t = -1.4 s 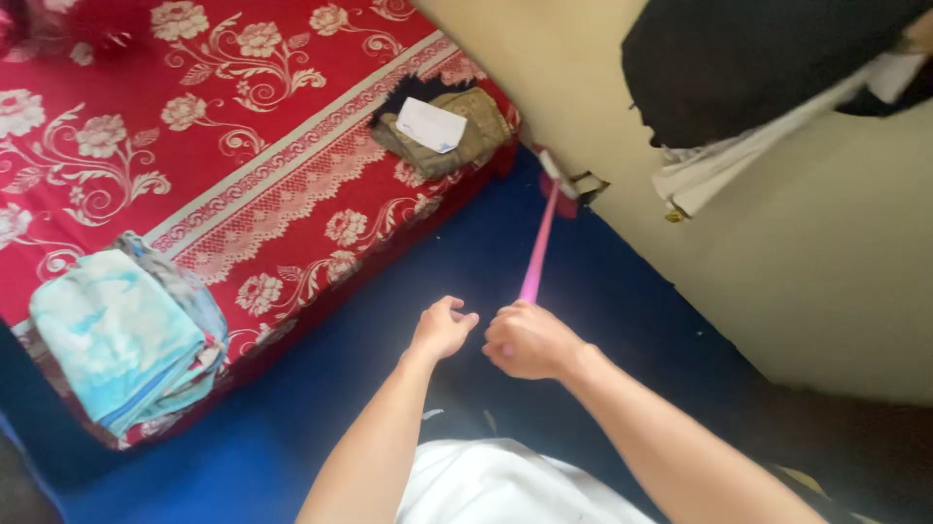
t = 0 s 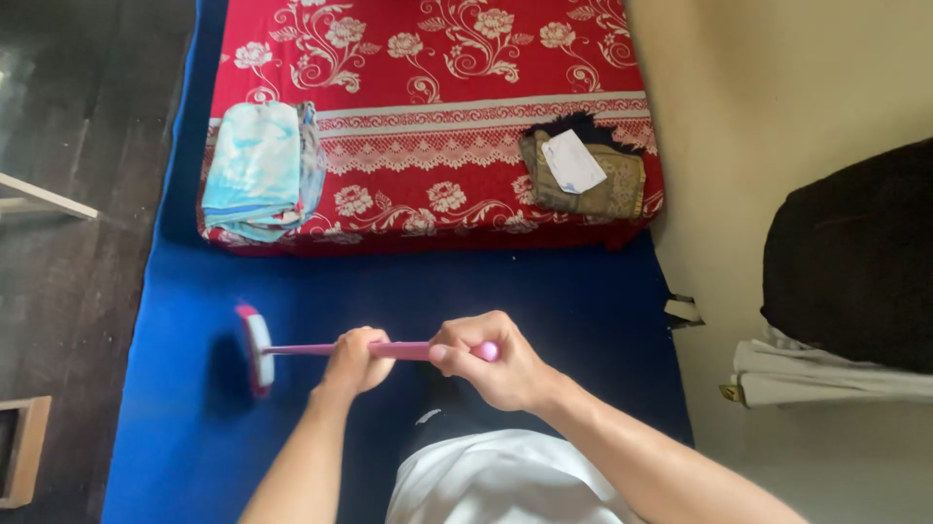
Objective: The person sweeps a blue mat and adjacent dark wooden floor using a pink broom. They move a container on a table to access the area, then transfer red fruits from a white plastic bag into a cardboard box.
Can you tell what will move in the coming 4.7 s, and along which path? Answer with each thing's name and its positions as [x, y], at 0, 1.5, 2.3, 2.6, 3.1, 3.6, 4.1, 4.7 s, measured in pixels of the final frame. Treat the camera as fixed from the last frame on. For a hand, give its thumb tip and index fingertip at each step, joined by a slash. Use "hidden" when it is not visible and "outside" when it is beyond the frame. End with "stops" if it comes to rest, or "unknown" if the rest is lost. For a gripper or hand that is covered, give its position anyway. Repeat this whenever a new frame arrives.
pink broom: [382, 349] outside outside outside outside outside outside outside
left hand: [383, 353]/[385, 360] [263, 497]/[246, 507] outside outside outside outside outside outside
right hand: [428, 352]/[469, 384] outside outside outside outside outside unknown

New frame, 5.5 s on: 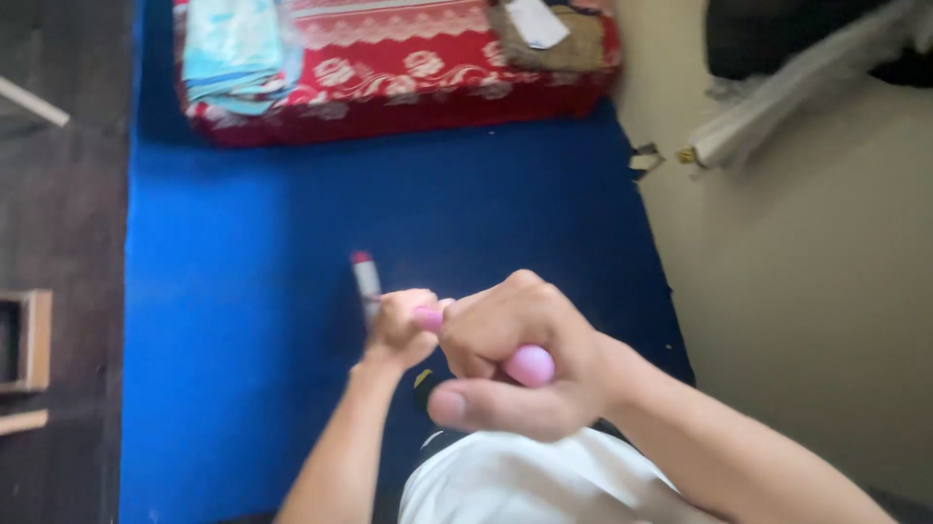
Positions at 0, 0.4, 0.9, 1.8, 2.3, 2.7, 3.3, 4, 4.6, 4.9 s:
pink broom: [426, 316] [445, 329] [612, 246] [194, 144] [200, 16] outside outside outside [305, 22] [249, 69]
left hand: [445, 308]/[430, 329] [464, 313]/[463, 309] [575, 291]/[570, 274] [246, 155]/[261, 174] [255, 80]/[247, 99] [415, 29]/[419, 12] [384, 65]/[383, 65] [358, 5]/outside [359, 108]/[356, 102] [303, 137]/[299, 130]
right hand: [437, 400]/[512, 405] [436, 404]/[495, 426] [565, 254]/[592, 271] outside/[26, 98] outside outside [387, 3]/[401, 11] outside outside outside/[83, 23]

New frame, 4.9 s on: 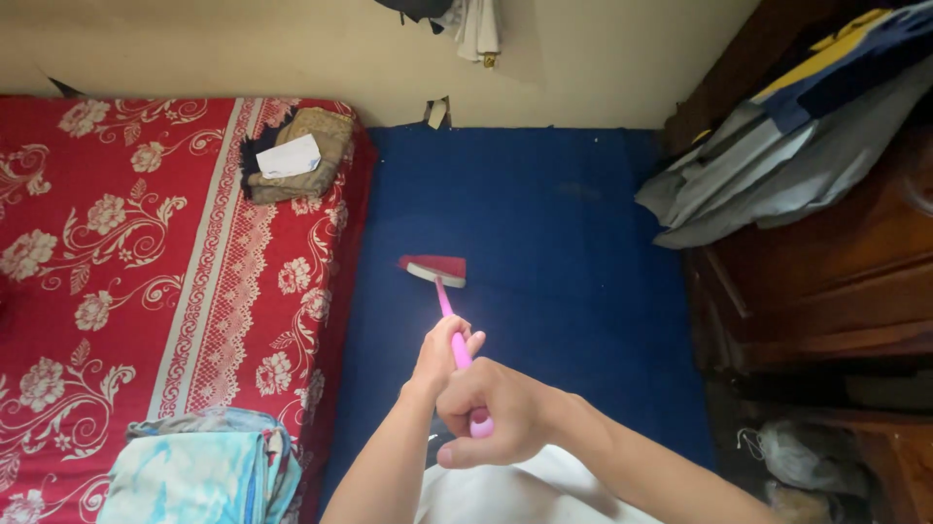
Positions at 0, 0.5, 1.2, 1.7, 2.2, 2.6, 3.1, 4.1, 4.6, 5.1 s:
pink broom: [456, 341] [458, 320] [568, 495] outside outside outside [639, 414] outside outside [765, 394]
left hand: [480, 337]/[467, 343] [478, 325]/[463, 326] [586, 502]/[549, 469] outside outside outside [600, 400]/[594, 390] outside outside [697, 374]/[691, 379]
right hand: [447, 458]/[474, 448] [440, 394]/[467, 403] outside outside outside outside [691, 503]/outside outside outside [874, 471]/[834, 461]

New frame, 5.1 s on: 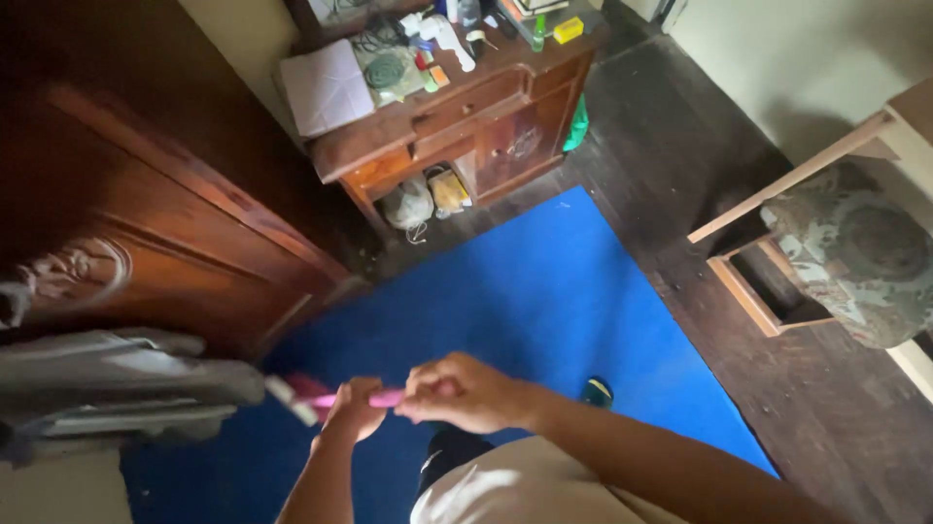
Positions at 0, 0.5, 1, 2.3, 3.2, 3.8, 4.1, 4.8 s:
pink broom: [375, 399] [484, 329] [827, 405] outside outside outside outside outside
left hand: [381, 402]/[388, 404] [492, 343]/[481, 349] [765, 400]/[743, 399] outside outside outside outside outside
right hand: [407, 407]/[413, 422] [577, 291]/[579, 331] outside outside outside outside outside outside

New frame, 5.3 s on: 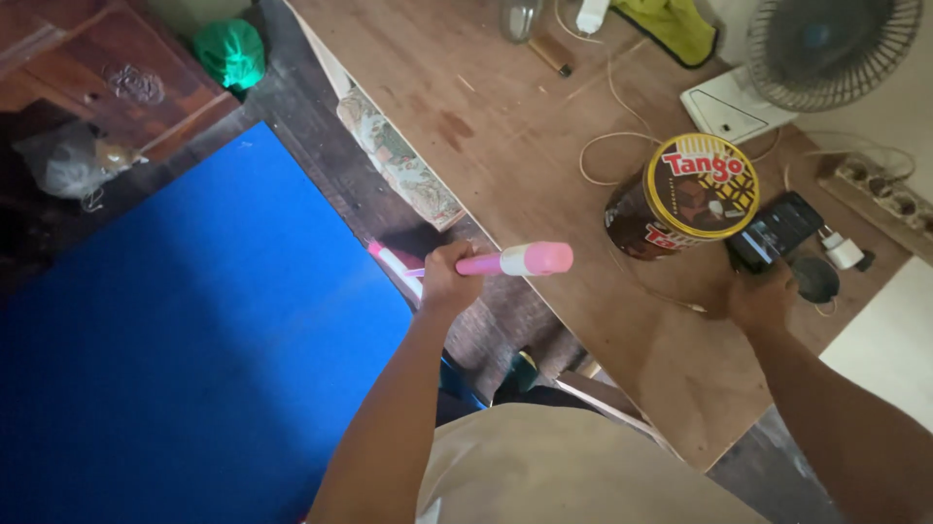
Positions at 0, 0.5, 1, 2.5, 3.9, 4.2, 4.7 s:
pink broom: [469, 265] [459, 262] [426, 258] [384, 110] [163, 220] outside outside
brown Tango wafer tin: [681, 196] [681, 196] [684, 203] [581, 46] [489, 74] stops
left hand: [478, 261]/[477, 265] [468, 254]/[462, 264] [441, 258]/[441, 251] [414, 103]/[411, 106] [263, 219]/[266, 221] [94, 281]/[117, 299] [54, 348]/[46, 357]
right hand: [740, 270]/[770, 254] [729, 279]/[772, 259] [685, 266]/[702, 241] [553, 92]/[611, 86] outside outside outside

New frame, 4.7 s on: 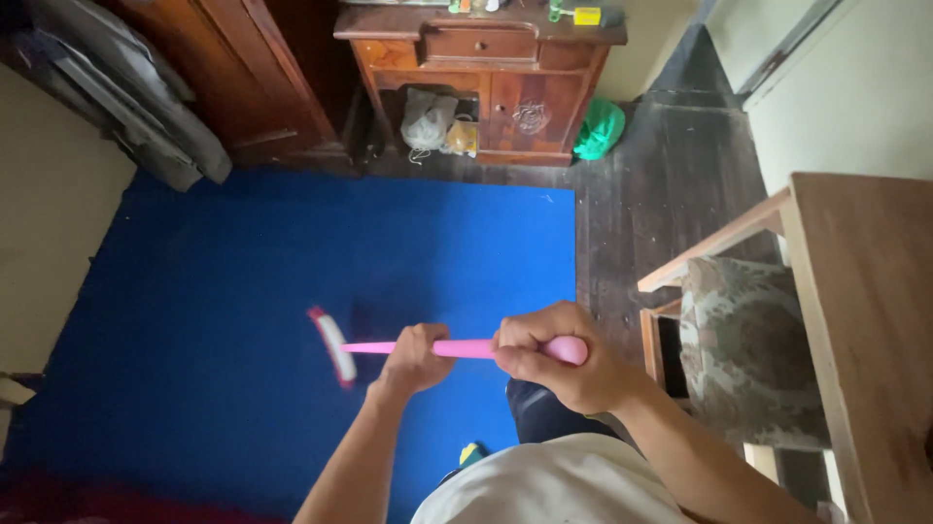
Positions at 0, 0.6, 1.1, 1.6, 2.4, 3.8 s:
pink broom: [445, 348] [592, 150] [614, 128] [619, 75] [659, 188] [710, 384]
left hand: [447, 353]/[439, 356] [596, 185]/[584, 187] [625, 184]/[620, 191] [618, 132]/[606, 141] [640, 218]/[629, 225] [654, 441]/[679, 451]
right hand: [493, 355]/[539, 382] [580, 156]/[620, 153] [621, 57]/[650, 77] [636, 3]/[634, 23] [709, 147]/[692, 159] [650, 208]/[659, 227]

